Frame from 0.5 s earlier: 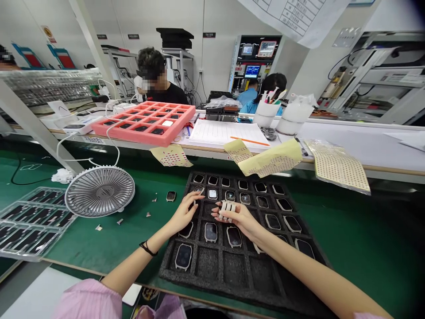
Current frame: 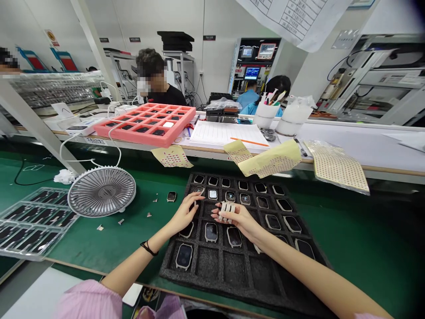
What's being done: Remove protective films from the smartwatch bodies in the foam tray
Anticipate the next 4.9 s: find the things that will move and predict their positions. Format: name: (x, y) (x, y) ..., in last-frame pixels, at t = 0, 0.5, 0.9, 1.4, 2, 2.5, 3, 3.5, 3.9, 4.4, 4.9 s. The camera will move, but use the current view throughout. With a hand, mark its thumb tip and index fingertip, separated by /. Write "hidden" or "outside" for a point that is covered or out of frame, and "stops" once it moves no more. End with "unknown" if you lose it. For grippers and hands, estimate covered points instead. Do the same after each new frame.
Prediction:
orange stick tool: (249, 142) (249, 142) (249, 142) (249, 142) (249, 142) (251, 140) (260, 112) (176, 186) (170, 199) (162, 206) (175, 202)
stack of silver smartwatch bodies: (227, 213) (227, 213) (230, 213) (242, 211) hidden hidden hidden hidden hidden hidden hidden
silver smartwatch body: (199, 179) (199, 179) (199, 179) (199, 179) (199, 179) (199, 179) (199, 179) (199, 179) (199, 179) (198, 178) (180, 191)
left hand: (198, 205)/(204, 199) (197, 205)/(204, 200) (220, 225)/(226, 200) (233, 221)/(240, 203) (202, 194)/(207, 188) (198, 190)/(199, 185) (200, 183)/(206, 178) (176, 178)/(186, 182) (173, 188)/(182, 192) (165, 206)/(172, 208) (173, 202)/(177, 212)
right hand: (221, 213)/(216, 206) (220, 213)/(216, 206) (222, 215)/(217, 209) (252, 200)/(244, 201) (262, 165)/(255, 160) (251, 143)/(252, 142) (264, 129)/(261, 128) (204, 206)/(203, 194) (208, 206)/(204, 193) (193, 179)/(198, 177) (177, 184)/(178, 186)

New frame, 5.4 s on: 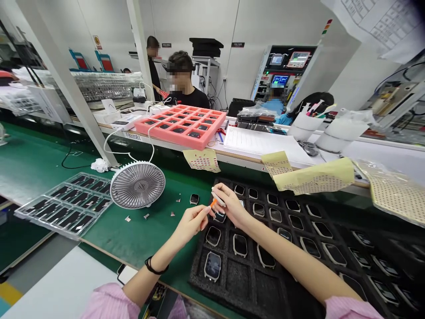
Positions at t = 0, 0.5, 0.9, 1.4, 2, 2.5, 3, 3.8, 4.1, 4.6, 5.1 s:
orange stick tool: (211, 206) (202, 202) (181, 204) (178, 216) (206, 206) (223, 205) (224, 206) (190, 198) (186, 211) (193, 208) (205, 206)
silver smartwatch body: (218, 198) (217, 201) (225, 179) (223, 184) stops
silver smartwatch body: hidden hidden hidden (238, 189) (236, 182) (230, 198) (231, 202) (236, 184) (237, 187) stops
silver smartwatch body: (253, 193) (253, 193) (253, 193) (253, 193) (253, 193) (253, 193) (253, 193) hidden hidden (253, 190) (242, 184)
left hand: (212, 206)/(213, 218) (209, 203)/(208, 214) (193, 202)/(187, 213) (185, 214)/(180, 223) (207, 206)/(209, 213) (225, 205)/(223, 218) (226, 206)/(225, 217) (203, 197)/(198, 207) (191, 209)/(186, 220) (197, 207)/(195, 213) (206, 207)/(208, 212)
right hand: (213, 189)/(215, 193) (211, 191)/(213, 194) (223, 176)/(222, 176) (238, 184)/(239, 183) (229, 183)/(230, 181) (224, 188)/(223, 190) (225, 189)/(225, 195) (232, 178)/(233, 181) (236, 184)/(236, 183) (249, 189)/(250, 185) (236, 181)/(237, 179)

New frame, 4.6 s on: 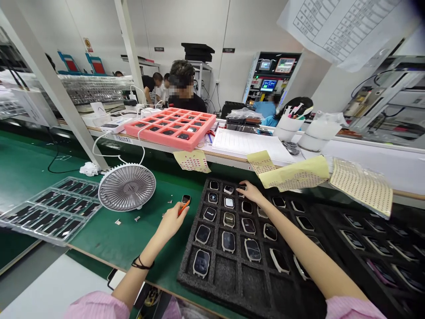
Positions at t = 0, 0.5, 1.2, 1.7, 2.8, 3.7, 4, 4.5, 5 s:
orange stick tool: (183, 208) (194, 206) (218, 206) (217, 204) (184, 193) (185, 207) (197, 205) (237, 210) (238, 210)
silver smartwatch body: (242, 189) (230, 184) (227, 201) (226, 202) (234, 185) (247, 191) stops
silver smartwatch body: (260, 197) (260, 197) (260, 197) (260, 197) (260, 197) (261, 194) (261, 189) (245, 207) (245, 208)
left hand: (187, 207)/(185, 213) (195, 207)/(197, 211) (220, 205)/(218, 219) (219, 205)/(217, 218) (194, 197)/(190, 206) (193, 207)/(186, 215) (203, 205)/(201, 210) (238, 210)/(234, 225) (240, 210)/(236, 224)
right hand: (238, 188)/(239, 184) (225, 181)/(226, 179) (219, 188)/(219, 194) (219, 189)/(221, 195) (230, 177)/(230, 180) (255, 188)/(256, 185) (254, 188)/(255, 187) (239, 196)/(238, 201) (241, 193)/(240, 202)

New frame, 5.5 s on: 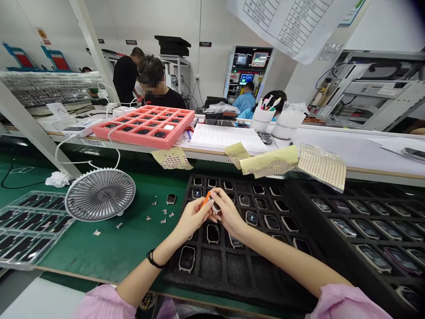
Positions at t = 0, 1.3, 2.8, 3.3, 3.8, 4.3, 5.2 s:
orange stick tool: (206, 199) (171, 201) (213, 219) (213, 215) (201, 205) (159, 203) (157, 214)
silver smartwatch body: (215, 205) (242, 188) stops
silver smartwatch body: (258, 189) (257, 186) (220, 216) (220, 216) (219, 206) (262, 186) (256, 190)
left hand: (215, 200)/(209, 212) (174, 203)/(170, 203) (216, 215)/(215, 231) (212, 214)/(211, 230) (211, 204)/(207, 217) (168, 203)/(166, 215) (162, 213)/(156, 222)
right hand: (211, 193)/(211, 195) (253, 186)/(255, 185) (216, 201)/(216, 203) (215, 203)/(215, 205) (220, 194)/(223, 191) (265, 177)/(265, 178) (267, 187)/(270, 186)

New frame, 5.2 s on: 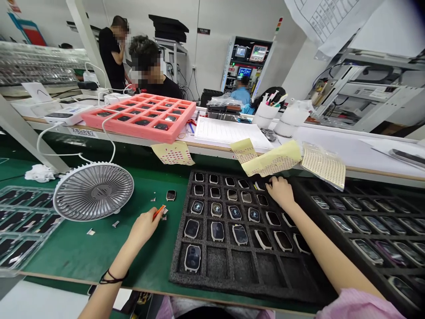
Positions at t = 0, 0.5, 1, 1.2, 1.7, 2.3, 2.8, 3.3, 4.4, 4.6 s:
orange stick tool: (158, 212) (178, 206) (196, 214) (200, 216) (227, 222) (227, 220) (208, 220) (37, 232) (28, 248) (44, 215)
small white desk fan: (94, 191) (94, 191) (94, 191) (94, 191) (94, 191) (94, 191) (94, 191) (94, 191) (72, 195) (84, 191)
silver smartwatch body with lit screen: (234, 212) (234, 212) (235, 212) (238, 214) (238, 218) (232, 217) (221, 218) (225, 215) (233, 210) (233, 210)
left hand: (163, 210)/(157, 220) (181, 206)/(180, 212) (198, 215)/(198, 226) (202, 217)/(202, 228) (228, 222)/(228, 238) (228, 221)/(228, 237) (223, 217)/(221, 231) (49, 223)/(53, 242) (40, 209)/(45, 212) (63, 204)/(59, 214)
right hand: (268, 184)/(270, 183) (244, 209)/(246, 210) (229, 213)/(235, 210) (230, 216)/(239, 211) (231, 204)/(229, 209) (226, 201)/(228, 212) (216, 207)/(216, 207) unknown

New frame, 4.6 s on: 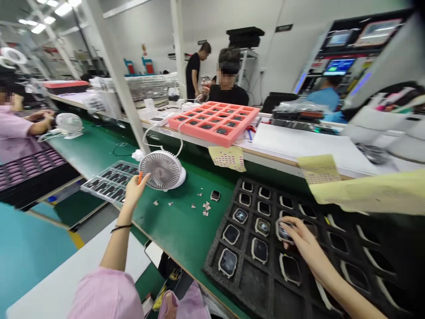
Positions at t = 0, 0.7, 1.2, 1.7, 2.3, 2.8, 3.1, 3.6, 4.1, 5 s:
orange stick tool: (140, 179) (179, 190) (216, 201) (227, 224) (310, 236) (311, 234) (301, 224) (233, 196) (202, 199) (306, 229)
small white desk fan: (161, 170) (171, 169) stops
silver smartwatch body: (371, 230) (371, 230) (371, 230) (369, 225) (339, 235) (337, 238) (332, 234) (368, 222) (374, 229) (374, 229)
silver smartwatch body: (382, 255) (382, 255) (382, 255) (382, 255) (382, 255) (382, 255) (382, 255) (378, 251) (375, 248) (324, 231)
right hand: (279, 223)/(279, 221) (329, 216)/(324, 217) (361, 219)/(368, 226) (357, 220)/(362, 220) (319, 219)/(315, 224) (319, 220)/(314, 231) (317, 216)/(313, 222) (353, 208)/(354, 215) (373, 232)/(371, 227) (319, 214)/(313, 217)

